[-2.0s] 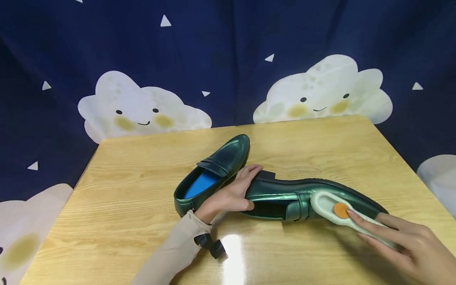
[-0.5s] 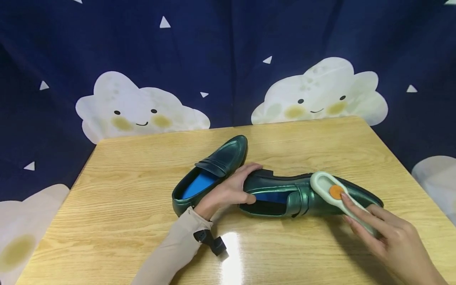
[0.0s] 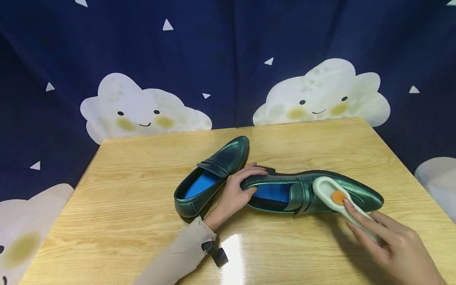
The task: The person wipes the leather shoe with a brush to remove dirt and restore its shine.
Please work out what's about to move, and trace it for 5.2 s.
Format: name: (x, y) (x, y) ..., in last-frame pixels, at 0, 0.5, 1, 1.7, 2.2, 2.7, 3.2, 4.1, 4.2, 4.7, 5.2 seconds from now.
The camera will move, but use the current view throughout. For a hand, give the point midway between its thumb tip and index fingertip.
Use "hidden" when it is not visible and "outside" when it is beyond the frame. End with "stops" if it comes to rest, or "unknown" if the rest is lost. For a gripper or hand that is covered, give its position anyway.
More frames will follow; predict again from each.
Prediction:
green leather loafer: (306, 193) (308, 181) (250, 131) (154, 153) (154, 163) (151, 166) stops
green leather loafer: (213, 174) (213, 174) (213, 174) (213, 174) (213, 174) (227, 179) (241, 184) (301, 205) (301, 205) (292, 209) (291, 211)
pale green shoe brush with orange button: (341, 202) (369, 200) (358, 196) (339, 195) (338, 195) (334, 197) (335, 198) (275, 219) (270, 220) (284, 185) (281, 188)
left hand: (263, 179) (255, 161) (192, 139) (109, 165) (112, 172) unknown
right hand: (347, 218) (380, 213) (368, 213) (350, 208) (347, 208) (343, 210) (345, 211) (286, 227) (283, 229) (291, 204) (289, 207)

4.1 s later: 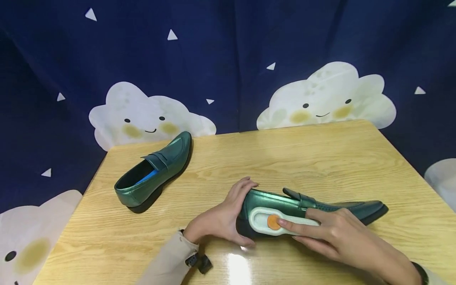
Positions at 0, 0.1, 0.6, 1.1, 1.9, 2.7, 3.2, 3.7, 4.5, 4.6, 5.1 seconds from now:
green leather loafer: (306, 209) (306, 209) (297, 213) (296, 215) (297, 213) (302, 204) (300, 220) (301, 212) (301, 207) (300, 207) (303, 198)
pale green shoe brush with orange button: (279, 223) (275, 224) (288, 189) (285, 191) (290, 192) (293, 214) (297, 207) (301, 193) (306, 183) (306, 181) (295, 209)
right hand: (291, 231) (288, 233) (296, 208) (294, 211) (300, 209) (306, 218) (311, 212) (312, 209) (319, 194) (320, 191) (309, 213)

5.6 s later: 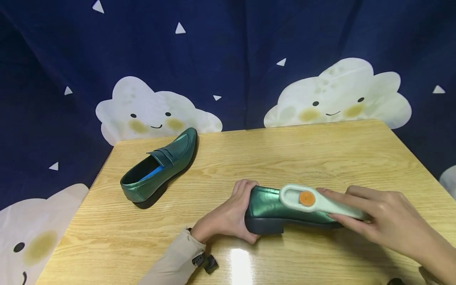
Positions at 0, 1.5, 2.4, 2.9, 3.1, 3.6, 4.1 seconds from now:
green leather loafer: (308, 215) (311, 214) (312, 211) (312, 212) (312, 209) (295, 209) (314, 210)
pale green shoe brush with orange button: (313, 201) (313, 197) (332, 190) (324, 195) (342, 173) (335, 209) (364, 178)
right hand: (327, 207) (327, 204) (348, 196) (339, 201) (364, 178) (355, 206) (380, 182)

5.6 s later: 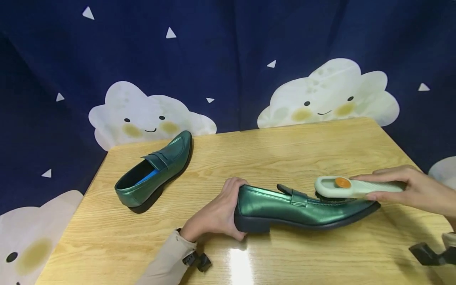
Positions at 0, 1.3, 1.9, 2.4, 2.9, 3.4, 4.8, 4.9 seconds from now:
green leather loafer: (299, 209) (291, 210) (292, 211) (291, 211) (291, 210) (290, 209) (273, 187) (273, 188)
pale green shoe brush with orange button: (349, 187) (345, 192) (353, 190) (363, 193) (365, 208) (362, 213) (348, 194) (345, 195)
left hand: (250, 209) (241, 209) (241, 210) unknown
right hand: (365, 189) (363, 199) (370, 200) (379, 202) (380, 207) (382, 211) (366, 202) (360, 203)

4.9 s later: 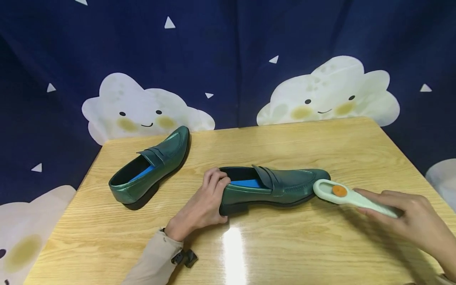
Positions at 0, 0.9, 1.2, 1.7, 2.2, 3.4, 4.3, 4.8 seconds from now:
green leather loafer: (272, 187) (272, 195) (273, 194) (273, 194) (276, 199) (278, 208) (277, 210) (281, 216)
pale green shoe brush with orange button: (345, 196) (330, 183) (312, 196) (312, 198) (316, 202) (319, 218) (317, 220) (320, 212)
left hand: (231, 199) (246, 196) (245, 201) (246, 202) (246, 201) (247, 204) (248, 204) (250, 207)
right hand: (360, 204) (339, 193) (326, 202) (324, 205) (330, 206) (333, 220) stops

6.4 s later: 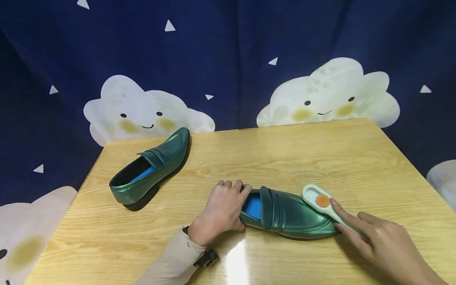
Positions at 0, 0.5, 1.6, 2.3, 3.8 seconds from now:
green leather loafer: (278, 212) (277, 207) (274, 202) (274, 200) (271, 200)
pale green shoe brush with orange button: (326, 205) (330, 199) (332, 198) (320, 204) (334, 190)
left hand: (248, 209) (247, 208) (245, 207) (244, 206) (238, 191)
right hand: (333, 215) (335, 212) (339, 211) (328, 215) (340, 201)

